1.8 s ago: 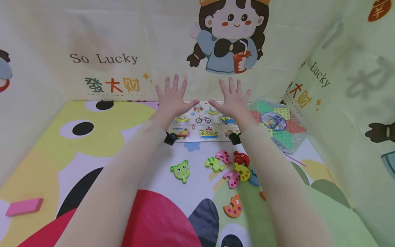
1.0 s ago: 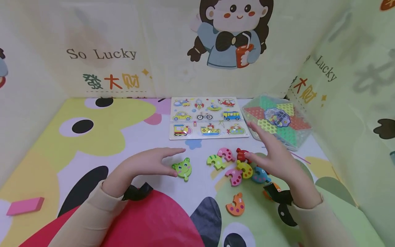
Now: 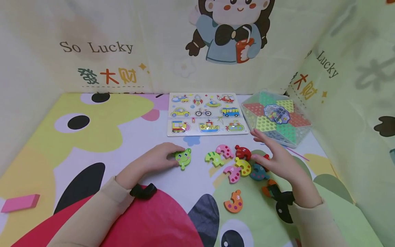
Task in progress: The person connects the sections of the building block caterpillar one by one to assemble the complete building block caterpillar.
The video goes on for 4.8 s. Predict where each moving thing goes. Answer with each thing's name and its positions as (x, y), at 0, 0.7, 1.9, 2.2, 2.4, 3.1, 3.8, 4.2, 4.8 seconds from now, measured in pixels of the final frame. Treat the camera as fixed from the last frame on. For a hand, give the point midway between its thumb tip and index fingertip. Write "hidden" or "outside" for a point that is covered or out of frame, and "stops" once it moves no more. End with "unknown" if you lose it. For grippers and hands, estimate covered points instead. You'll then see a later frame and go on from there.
green caterpillar head block: (183, 158) (184, 149) stops
red number 2 block: (243, 152) (243, 152) (243, 152) (243, 152) (243, 152) (246, 149) (235, 146) (219, 152) (198, 159)
left hand: (181, 158) (181, 150) (182, 146) (182, 146) unknown
right hand: (253, 143) (259, 140) (244, 154) (243, 155) (242, 156) (244, 152) (227, 148) (211, 155) (195, 159)

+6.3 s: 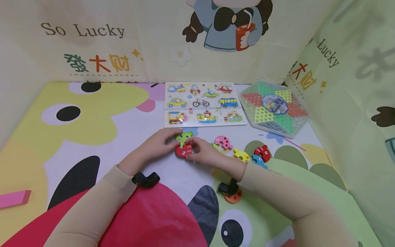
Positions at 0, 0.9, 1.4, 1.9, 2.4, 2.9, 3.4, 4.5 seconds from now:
right hand: (184, 152) (183, 155) (184, 154) (184, 155) (204, 134) (244, 138) (254, 142) (252, 148)

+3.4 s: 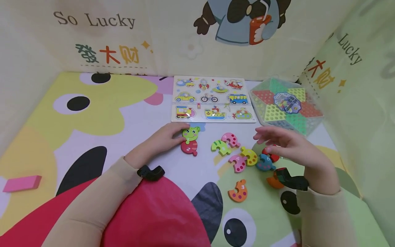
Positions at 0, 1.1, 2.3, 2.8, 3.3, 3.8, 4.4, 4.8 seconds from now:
orange dotted number 3 block: (238, 192) (238, 192) (238, 192) (238, 193) (238, 192) (239, 186) (227, 168) (205, 157)
right hand: (263, 141) (261, 147) (240, 194) (238, 198) (238, 197) (239, 192) (226, 171) (206, 157)

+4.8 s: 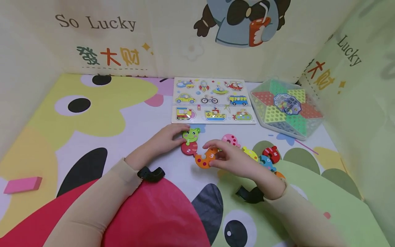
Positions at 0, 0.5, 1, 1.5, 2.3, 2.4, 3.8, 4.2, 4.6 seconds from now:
orange dotted number 3 block: (206, 158) (198, 158) stops
right hand: (206, 158) (197, 157) (195, 156) (196, 156) (196, 156) (196, 156) (251, 152) (240, 161) (237, 162)

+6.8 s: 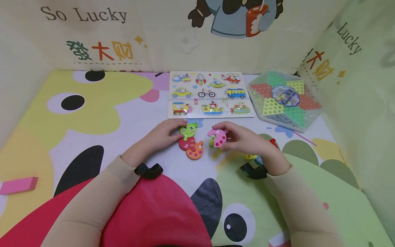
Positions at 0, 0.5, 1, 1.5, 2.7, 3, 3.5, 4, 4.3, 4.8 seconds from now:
pink dotted number 4 block: (218, 137) (203, 136) (204, 140) stops
right hand: (216, 139) (201, 137) (202, 141) (204, 141) (204, 143) (220, 124) (267, 120) (272, 139) (254, 145) (230, 151)

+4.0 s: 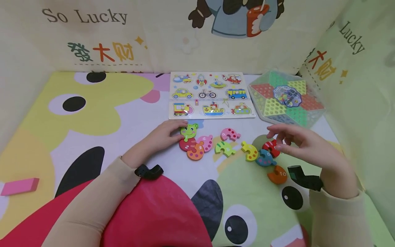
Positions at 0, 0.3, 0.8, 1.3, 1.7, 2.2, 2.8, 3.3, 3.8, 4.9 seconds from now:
light green striped block: (225, 148) (225, 148) (225, 148) (225, 148) (224, 149) (226, 153) (218, 136) (213, 132) stops
right hand: (273, 140) (255, 146) (231, 152) (227, 151) (225, 152) (224, 156) (217, 138) (212, 132) (211, 136) (213, 137)

